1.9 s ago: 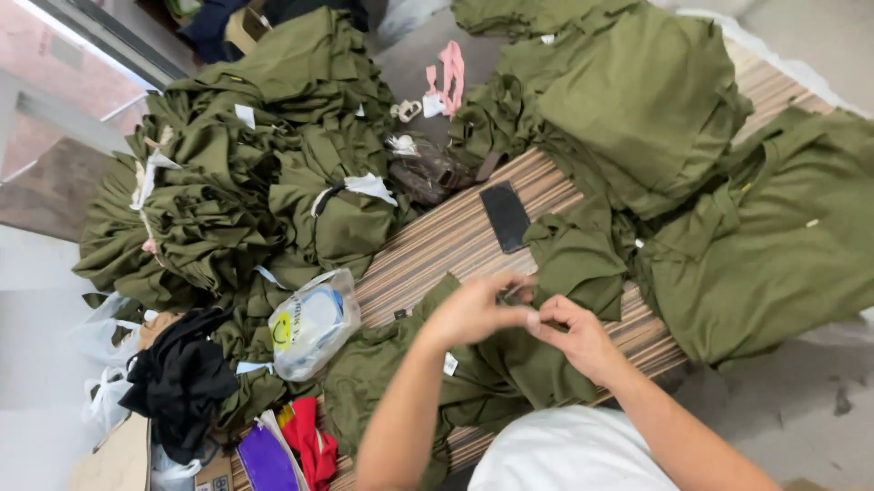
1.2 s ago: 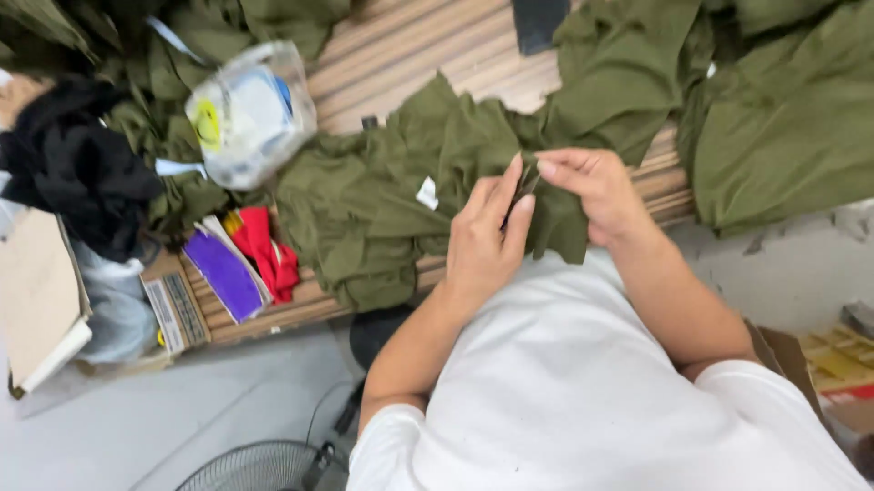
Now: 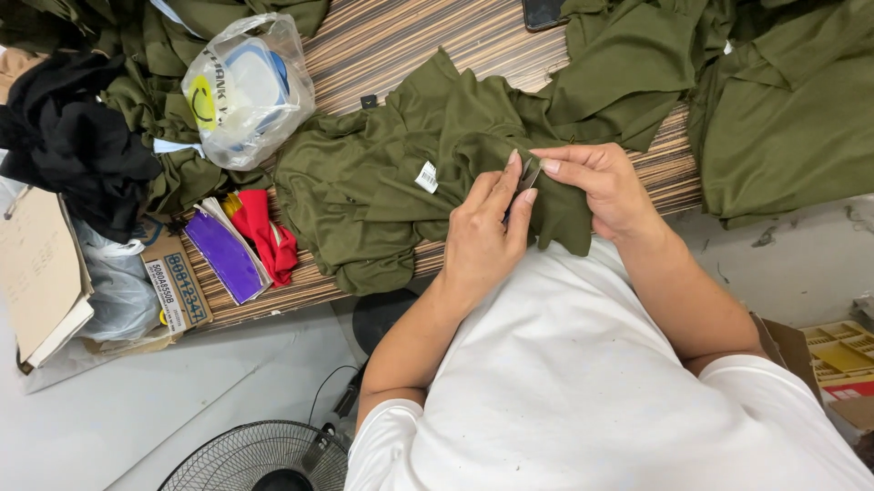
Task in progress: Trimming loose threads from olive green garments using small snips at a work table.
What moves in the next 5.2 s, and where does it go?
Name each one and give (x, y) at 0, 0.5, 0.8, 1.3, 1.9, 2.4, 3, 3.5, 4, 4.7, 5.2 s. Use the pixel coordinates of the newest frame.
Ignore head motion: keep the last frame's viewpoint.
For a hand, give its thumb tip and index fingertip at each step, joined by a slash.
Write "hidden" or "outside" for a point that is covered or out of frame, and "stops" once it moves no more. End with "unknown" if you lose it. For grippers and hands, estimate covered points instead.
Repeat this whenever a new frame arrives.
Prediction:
small thread snips with blue handle: (524, 180) (520, 184) (516, 171) (513, 187) (500, 192) (495, 209) (494, 196) (488, 193) (487, 208) (506, 212) (496, 203)
left hand: (531, 192)/(518, 153) (525, 191)/(514, 153) (521, 182)/(509, 146) (523, 188)/(508, 151) (519, 187)/(507, 154) (514, 198)/(507, 166) (514, 188)/(511, 153) (512, 185)/(510, 155) (511, 189)/(510, 167) (539, 196)/(539, 195) (513, 183)/(515, 186)
right hand: (546, 168)/(533, 153) (541, 162)/(527, 151) (534, 156)/(519, 144) (529, 169)/(520, 157) (522, 172)/(513, 159) (506, 186)/(502, 169) (529, 174)/(522, 168) (526, 183)/(527, 174) (532, 184)/(534, 177) (550, 182)/(547, 187) (547, 171)/(545, 172)

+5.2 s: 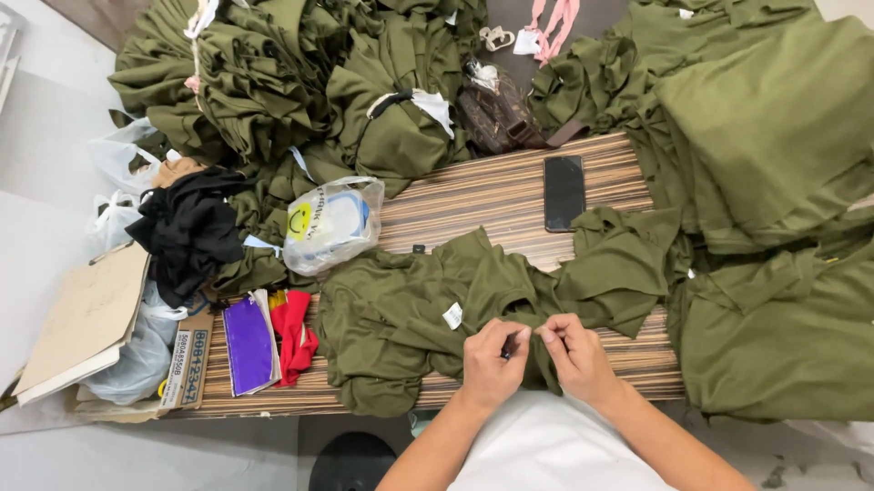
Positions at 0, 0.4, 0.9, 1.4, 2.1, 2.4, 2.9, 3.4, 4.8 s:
small thread snips with blue handle: (508, 346) (517, 339) (505, 334) (531, 342) (524, 331) (529, 326) (524, 317) (522, 330) (392, 292)
olive green garment with white label: (441, 316) (442, 312) (443, 317) (448, 317) (445, 313) (446, 309) (444, 313) (444, 312) (463, 312)
left hand: (524, 333)/(525, 336) (522, 339)/(521, 337) (531, 330)/(514, 329) (539, 340)/(534, 327) (532, 323)/(530, 321) (527, 315)/(526, 320) (525, 316)/(518, 314) (540, 324)/(538, 332) (418, 277)/(429, 291)
right hand: (551, 334)/(549, 334) (529, 344)/(524, 332) (531, 339)/(527, 328) (540, 343)/(538, 301) (540, 340)/(543, 322) (536, 335)/(540, 324) (535, 328)/(539, 326) (536, 337)/(556, 339) (592, 324)/(590, 330)

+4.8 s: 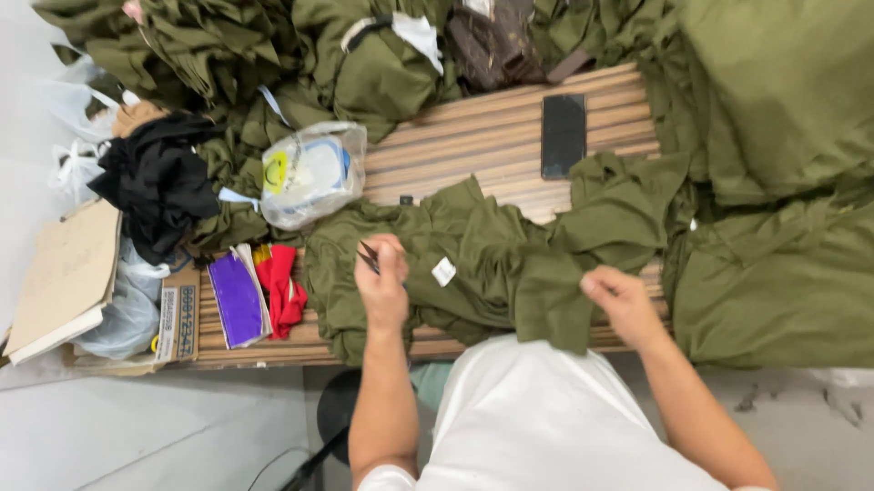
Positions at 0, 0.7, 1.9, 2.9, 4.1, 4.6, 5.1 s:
small thread snips with blue handle: (370, 258) (435, 264) hidden (535, 290) (525, 284) (515, 297) (514, 300)
olive green garment with white label: (448, 273) (435, 267) stops
left hand: (397, 241)/(409, 255) (469, 278)/(459, 258) (466, 267)/(458, 238) (537, 306)/(528, 270) (525, 299)/(520, 268) (530, 299)/(518, 267) (523, 305)/(515, 275)
right hand: (581, 284)/(578, 290) (580, 253)/(570, 253) (556, 279)/(542, 267) (560, 284)/(547, 278) (550, 280)/(539, 277) (534, 290)/(533, 279) (540, 283)/(532, 277)

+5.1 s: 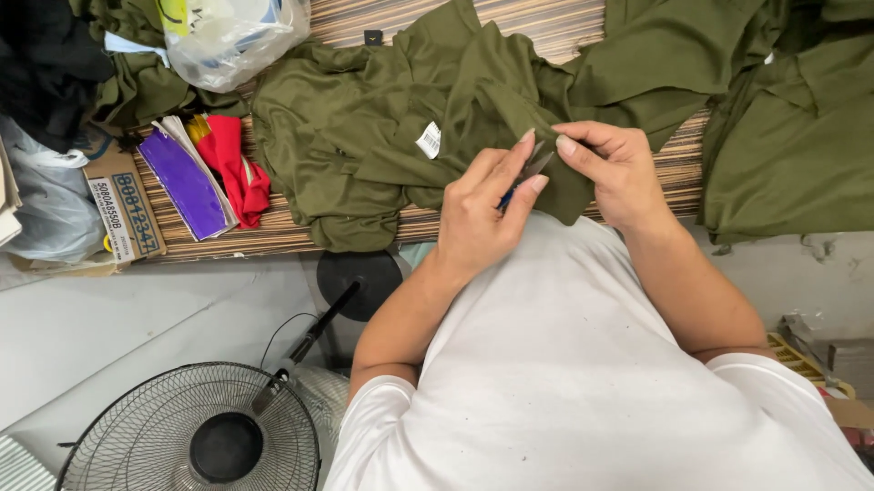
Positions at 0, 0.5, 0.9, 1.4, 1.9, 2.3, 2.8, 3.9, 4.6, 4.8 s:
small thread snips with blue handle: (526, 172) (526, 173) (527, 169) (525, 169) (524, 163) (524, 166) (525, 164) (517, 159) (522, 152) (523, 152)
left hand: (537, 178)/(529, 137) (539, 179)/(528, 139) (541, 175)/(530, 135) (540, 175)/(527, 136) (539, 172)/(526, 133) (538, 173)/(525, 134) (543, 171)/(527, 130) (545, 154)/(545, 113) (546, 142)/(549, 113) (546, 142)/(548, 117)
right hand: (558, 144)/(546, 135) (558, 150)/(545, 142) (553, 150)/(542, 144) (557, 145)/(544, 143) (552, 146)/(540, 143) (554, 146)/(544, 145) (549, 149)/(538, 150) (563, 150)/(560, 132) (565, 147)/(567, 138) (568, 146)/(568, 141)

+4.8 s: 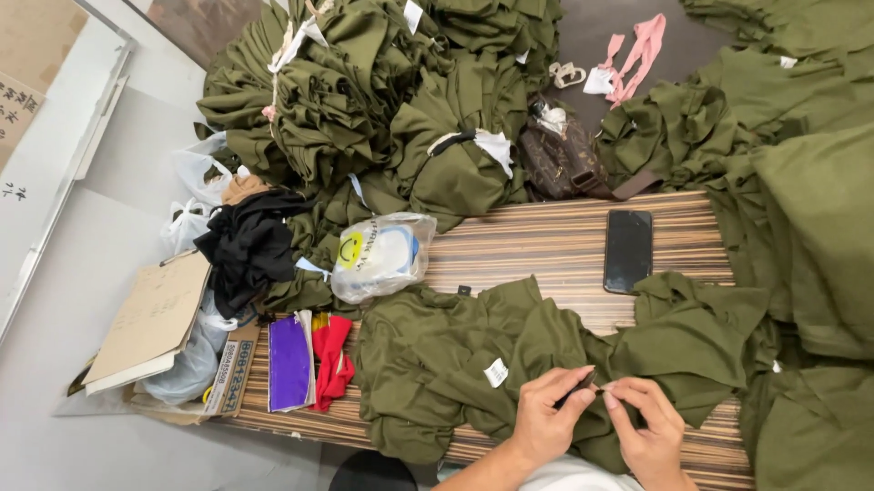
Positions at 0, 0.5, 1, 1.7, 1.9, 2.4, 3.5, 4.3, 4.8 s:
small thread snips with blue handle: (571, 394) (570, 384) (557, 392) (565, 408) (531, 412) (562, 423) (547, 404) (559, 398) (530, 349)
left hand: (590, 391)/(591, 372) (583, 383)/(586, 365) (568, 392)/(570, 370) (573, 408)/(576, 392) (563, 413)/(554, 387) (575, 427)/(569, 429) (558, 401)/(555, 412) (569, 377)/(568, 393) (546, 328)/(550, 347)
right hand: (609, 399)/(609, 394) (608, 392)/(609, 391) (599, 398)/(598, 395) (613, 416)/(610, 418) (611, 419)/(611, 422) (589, 420)/(589, 424) (568, 430)/(571, 405) (657, 472)/(665, 377) (730, 477)/(773, 396)

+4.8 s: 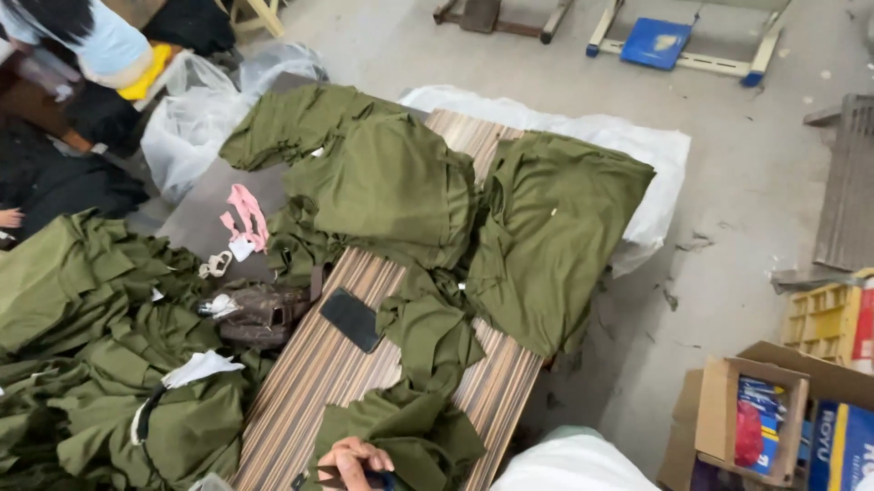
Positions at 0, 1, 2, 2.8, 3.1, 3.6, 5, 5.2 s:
small thread snips with blue handle: (355, 479) outside outside outside outside outside outside outside
olive green garment with white label: (396, 439) (396, 439) outside outside outside outside outside (383, 485)
left hand: (346, 453)/(367, 456) outside outside outside (370, 487)/outside (363, 474)/(367, 490) outside outside
right hand: (474, 404)/(440, 340) outside/(455, 420) (320, 442)/(288, 430) outside outside outside (485, 407)/(454, 392) (465, 404)/(445, 385)

